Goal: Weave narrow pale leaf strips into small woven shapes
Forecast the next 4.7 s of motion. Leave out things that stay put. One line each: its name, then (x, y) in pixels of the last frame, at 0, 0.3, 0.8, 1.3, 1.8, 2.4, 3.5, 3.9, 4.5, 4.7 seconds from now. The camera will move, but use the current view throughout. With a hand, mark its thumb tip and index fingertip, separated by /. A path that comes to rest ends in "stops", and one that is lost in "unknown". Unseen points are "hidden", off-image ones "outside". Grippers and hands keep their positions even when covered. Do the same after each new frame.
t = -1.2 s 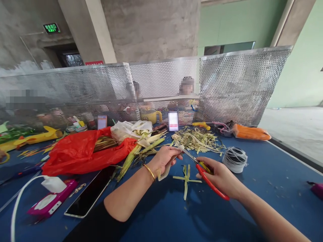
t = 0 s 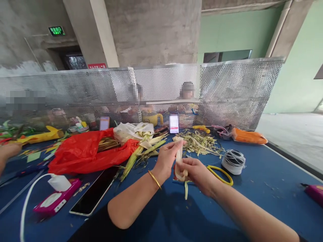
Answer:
scissors with red and yellow handles: (215, 173) (215, 173) (215, 173) (215, 173) (207, 173) (201, 164) (201, 161) (203, 164) (221, 169) (221, 169)
wide pale leaf strip: (179, 156) (179, 153) (186, 143) (184, 161) (169, 158) (170, 152) (176, 150) (180, 150) (184, 146) (183, 148)
left hand: (184, 141)/(185, 143) (174, 135)/(176, 137) (174, 139)/(171, 141) (194, 156)/(192, 160) (180, 150)/(176, 155) (174, 148)/(175, 150) (181, 148)/(179, 153) (184, 149)/(181, 154) (171, 140)/(166, 135) (183, 150)/(184, 157)
right hand: (177, 161)/(177, 170) (181, 160)/(184, 165) (201, 144)/(203, 152) (197, 152)/(197, 158) (216, 178)/(210, 170) (197, 168)/(195, 158) (195, 161)/(197, 160) (202, 161)/(203, 162) (194, 148)/(194, 150) (192, 151)/(193, 151)

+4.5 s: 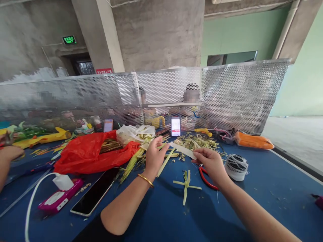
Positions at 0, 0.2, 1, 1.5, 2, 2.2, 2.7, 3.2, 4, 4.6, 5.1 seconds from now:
wide pale leaf strip: (183, 150) (181, 152) (176, 153) (180, 154) (176, 152) (176, 153) (178, 154) (180, 152) (181, 153) (180, 155) (180, 156)
left hand: (170, 144)/(165, 138) (181, 154)/(182, 161) (182, 162)/(181, 165) (183, 163)/(184, 167) (181, 161)/(180, 164) (182, 162)/(180, 166) stops
right hand: (192, 152)/(193, 154) (190, 155)/(192, 155) (183, 165)/(183, 167) (184, 165)/(187, 168) (184, 167)/(180, 164) (184, 166)/(180, 166) (185, 164)/(183, 167) (185, 164)/(185, 168) (182, 164)/(186, 161) (186, 166)/(178, 166) (188, 165)/(182, 168)

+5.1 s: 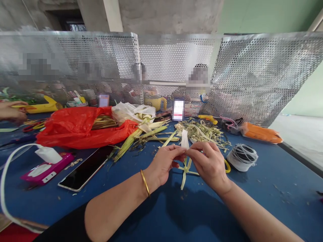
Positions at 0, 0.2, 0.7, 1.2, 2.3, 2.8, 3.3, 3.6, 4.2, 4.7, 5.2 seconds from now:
right hand: (193, 151)/(185, 154) (190, 150)/(186, 152) (189, 150)/(186, 153) (188, 151)/(191, 154) (188, 150)/(192, 151) (188, 153)/(181, 151) (188, 151)/(185, 153) (188, 150)/(190, 153) (188, 150)/(194, 149) (188, 152)/(184, 153) (188, 151)/(188, 153)

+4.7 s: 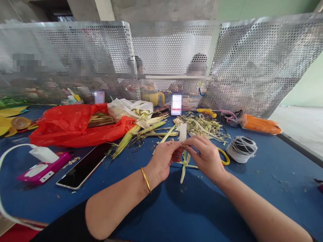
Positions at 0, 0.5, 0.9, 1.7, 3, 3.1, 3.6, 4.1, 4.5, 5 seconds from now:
right hand: (187, 146)/(182, 147) (186, 145)/(186, 147) (187, 144)/(189, 145) (187, 145)/(186, 147) (188, 144)/(185, 147) (187, 144)/(186, 148) (187, 143)/(189, 146) (188, 144)/(186, 147) (187, 144)/(186, 148) (188, 143)/(191, 145)

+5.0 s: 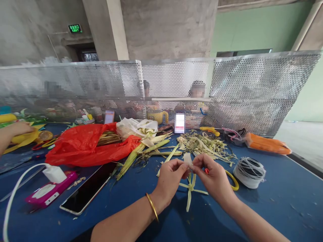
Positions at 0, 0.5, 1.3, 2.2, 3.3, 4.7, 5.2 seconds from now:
wide pale leaf strip: (188, 160) (186, 159) (190, 161) (189, 162) (189, 162) (188, 167) (187, 164)
left hand: (190, 164)/(190, 170) (190, 161)/(188, 170) (191, 164)/(190, 168) (190, 164)/(190, 166) (190, 163)/(190, 165) (189, 164)/(188, 164) (190, 163)/(187, 163)
right hand: (192, 165)/(195, 166) (192, 168)/(187, 169) (191, 164)/(194, 166) (191, 164)/(194, 167) (190, 163)/(194, 163) (189, 166)/(190, 170) (188, 165)/(189, 167)

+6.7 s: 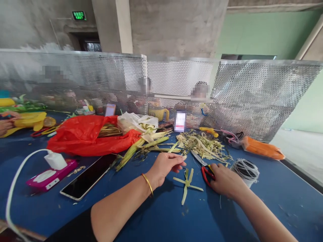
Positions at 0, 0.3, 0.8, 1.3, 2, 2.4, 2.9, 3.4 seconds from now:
scissors with red and yellow handles: (206, 169) (204, 170) (198, 168) (199, 172) (200, 170) (198, 170) (198, 177) (198, 177)
wide pale leaf strip: (184, 157) (181, 154) (176, 148) (178, 150) (178, 151) (178, 152) (179, 154) (182, 158)
left hand: (187, 158)/(186, 160) (182, 155)/(182, 156) (177, 148)/(177, 148) (179, 151)/(179, 151) (180, 151)/(180, 153) (178, 152)/(179, 153) (180, 154)/(180, 155) (184, 158)/(183, 160)
right hand: (216, 178)/(212, 171) (214, 177)/(207, 164) (194, 176)/(193, 159) (193, 176)/(190, 164) (194, 171)/(192, 167) (200, 171)/(205, 167) (224, 170)/(219, 170) (224, 169)/(218, 165)

